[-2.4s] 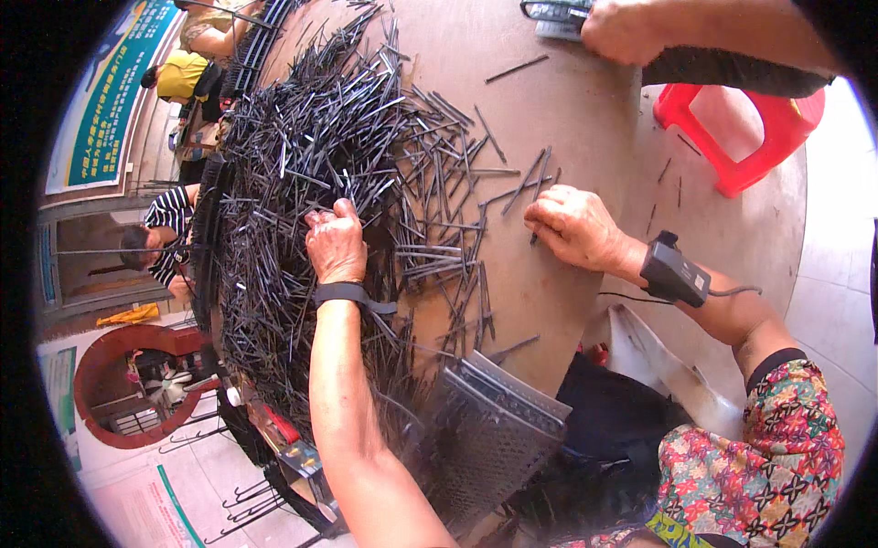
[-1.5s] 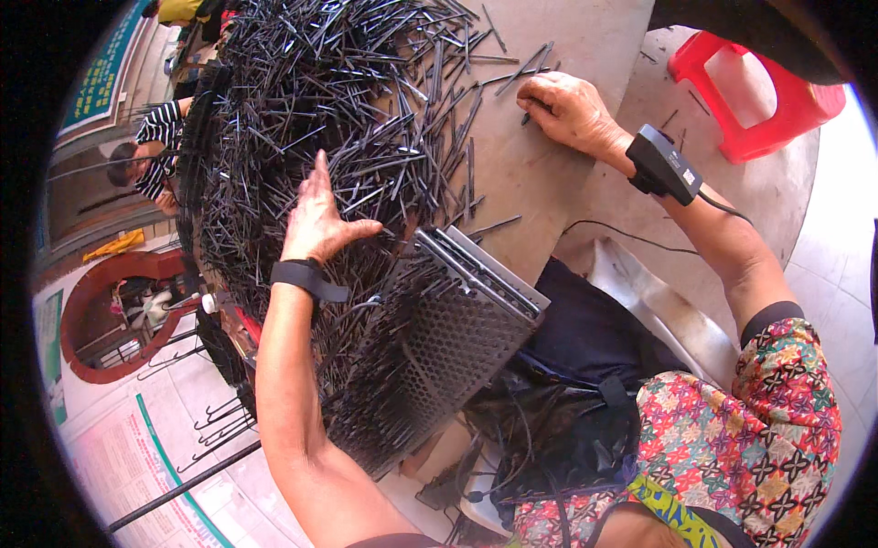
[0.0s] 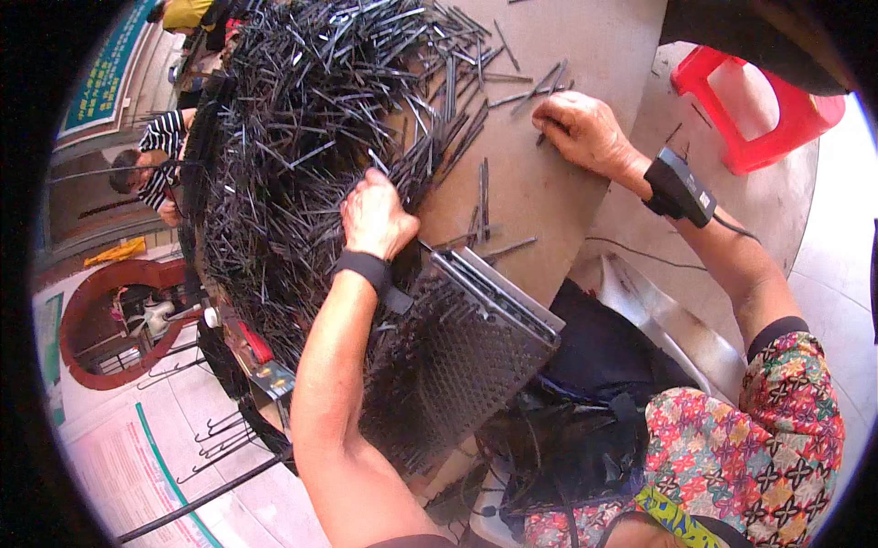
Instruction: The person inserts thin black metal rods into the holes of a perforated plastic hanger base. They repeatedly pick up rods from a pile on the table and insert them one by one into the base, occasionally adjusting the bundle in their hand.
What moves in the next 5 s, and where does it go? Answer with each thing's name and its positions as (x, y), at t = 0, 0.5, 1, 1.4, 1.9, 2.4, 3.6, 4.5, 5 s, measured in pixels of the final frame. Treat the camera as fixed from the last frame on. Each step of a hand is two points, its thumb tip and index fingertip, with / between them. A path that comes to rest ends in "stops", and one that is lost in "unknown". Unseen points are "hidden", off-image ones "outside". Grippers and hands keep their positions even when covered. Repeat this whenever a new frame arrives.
bundle of thin black rods: (398, 185) (252, 218) (231, 279) (243, 297) (270, 297) (265, 301) (282, 298) (451, 456) (486, 403)
thin black rod: hidden hidden hidden hidden hidden hidden hidden (446, 396) (406, 318)
left hand: (394, 212)/(376, 189) (285, 216)/(262, 206) (223, 255)/(221, 254) (230, 267)/(245, 251) (237, 275)/(244, 271) (231, 292)/(239, 289) (229, 288)/(235, 276) (478, 470)/(459, 426) (517, 416)/(513, 397)
right hand: (542, 124)/(545, 117) (542, 118)/(543, 112) (263, 272)/(263, 209) (305, 304)/(273, 272) (328, 297)/(272, 254) (369, 205)/(355, 200) (330, 188)/(345, 184) (418, 375)/(416, 375) (411, 319)/(400, 306)

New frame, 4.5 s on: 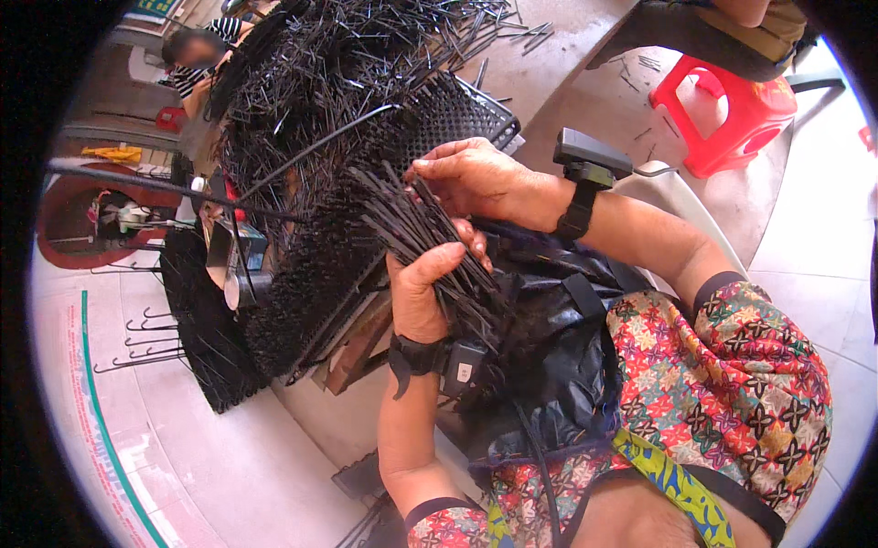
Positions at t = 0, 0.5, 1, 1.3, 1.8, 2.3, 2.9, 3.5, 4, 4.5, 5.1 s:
bundle of thin black rods: (425, 240) (462, 259) stops
thin black rod: (432, 205) (422, 123) (380, 149) (371, 171) hidden hidden hidden hidden hidden hidden hidden
thin black rod: hidden hidden hidden hidden (418, 126) (383, 155) hidden hidden hidden hidden hidden
thin black rod: hidden hidden hidden hidden hidden hidden (435, 231) (415, 128) (416, 127) (417, 124) (414, 133)
left hand: (454, 256)/(444, 210) (494, 276)/(492, 259) (502, 273)/(496, 256) (504, 270)/(497, 251) (496, 265)/(491, 250) stops
right hand: (417, 163)/(411, 174) (428, 120)/(421, 114) (387, 148)/(375, 142) (384, 175)/(374, 160) (413, 126)/(416, 126) (390, 152)/(381, 144) (419, 210)/(426, 199) (417, 108)/(416, 103) (412, 105)/(409, 106) stops

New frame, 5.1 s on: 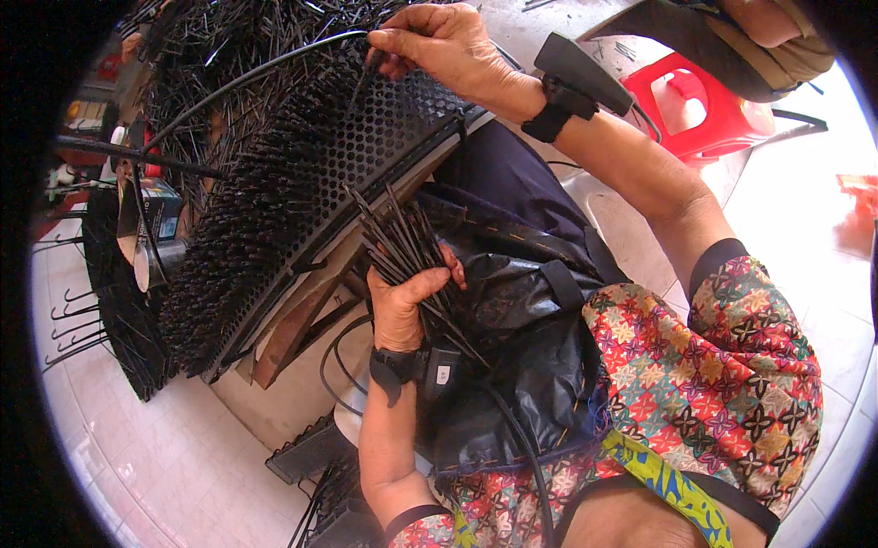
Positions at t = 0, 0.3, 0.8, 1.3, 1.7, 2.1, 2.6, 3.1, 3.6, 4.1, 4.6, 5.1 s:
bundle of thin black rods: (409, 253) (409, 254) (405, 251) (368, 247) (328, 256) (295, 282) (300, 296) (303, 302) (312, 300) (314, 302) (316, 299) (362, 259)
thin black rod: (362, 85) (362, 85) (329, 98) hidden hidden hidden hidden hidden hidden hidden hidden hidden
thin black rod: hidden hidden hidden hidden hidden hidden hidden hidden hidden hidden (424, 267) (383, 71)
left hand: (445, 274)/(442, 253) (446, 275)/(439, 249) (442, 267)/(435, 247) (395, 247)/(391, 226) (324, 242)/(303, 209) (261, 266)/(250, 239) (266, 285)/(253, 256) (267, 291)/(261, 266) (271, 286)/(264, 261) (278, 288)/(267, 263) (306, 287)/(277, 251) (394, 264)/(384, 234)
right hand: (372, 40)/(368, 46) (360, 63)/(362, 61) (338, 96)/(347, 87) (366, 159)/(376, 131) (395, 222)/(402, 230) (427, 266)/(429, 248) (430, 281)/(432, 262) (439, 222)/(433, 204) (448, 308)/(438, 302) (456, 321)/(451, 316) (467, 290)/(458, 276) (384, 74)/(378, 65)

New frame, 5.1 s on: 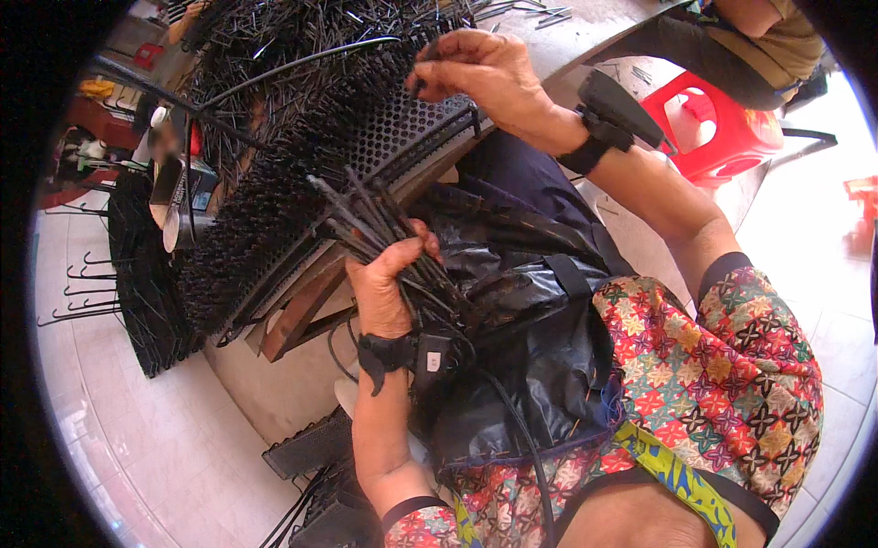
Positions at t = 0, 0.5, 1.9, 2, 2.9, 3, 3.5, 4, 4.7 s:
bundle of thin black rods: (386, 240) (417, 240) (425, 243) (427, 242) (437, 248) (440, 253) (437, 244) stops
thin black rod: (421, 71) (398, 70) (356, 92) (358, 89) hidden hidden hidden hidden hidden
left hand: (416, 246)/(410, 220) (451, 251)/(448, 235) (457, 253)/(452, 234) (456, 252)/(454, 236) (461, 252)/(459, 238) (462, 252)/(460, 237) (465, 250)/(453, 229) (462, 254)/(458, 238) (467, 258)/(461, 236)
right hand: (422, 74)/(417, 66) (398, 60)/(398, 59) (354, 92)/(366, 82) (354, 93)/(363, 81) (378, 102)/(385, 100) (383, 104)/(389, 101) (377, 92)/(377, 79) (368, 96)/(373, 86) (404, 191)/(410, 188)

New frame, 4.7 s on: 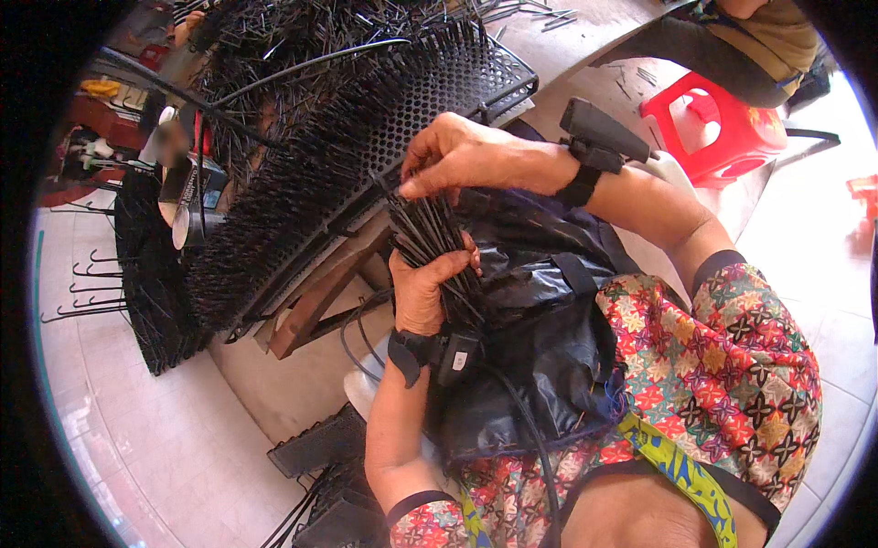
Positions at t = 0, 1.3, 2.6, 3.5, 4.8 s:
thin black rod: (409, 216) (389, 97) (356, 112) hidden hidden
thin black rod: hidden hidden hidden (389, 108) (341, 134)
right hand: (405, 190)/(411, 187) (387, 85)/(384, 81) (364, 117)/(367, 103) (383, 97)/(378, 94) (352, 140)/(360, 129)

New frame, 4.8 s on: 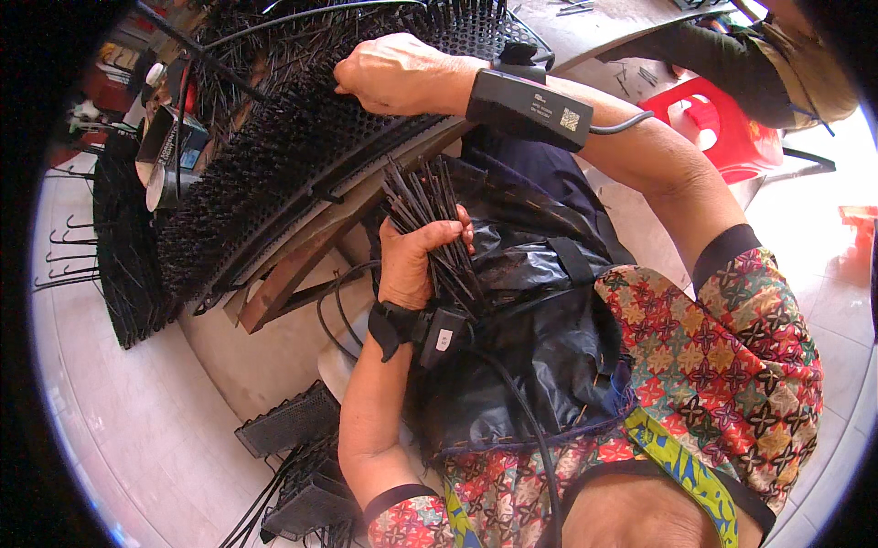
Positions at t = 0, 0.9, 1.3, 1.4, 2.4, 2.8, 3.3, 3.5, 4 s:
bundle of thin black rods: hidden (429, 225) (429, 228) (432, 231) (422, 238) (400, 236) (371, 249) (365, 244) (349, 252)
thin black rod: hidden (445, 198) (446, 170) (447, 148) (386, 62) (391, 57) (358, 73) (350, 70) hidden
right hand: (350, 96)/(360, 85) (432, 172)/(440, 174) (433, 132)/(435, 137) (442, 101)/(439, 107) (393, 51)/(384, 43) (381, 38)/(380, 37) (362, 73)/(358, 68) (359, 79)/(366, 70) (385, 121)/(392, 91)

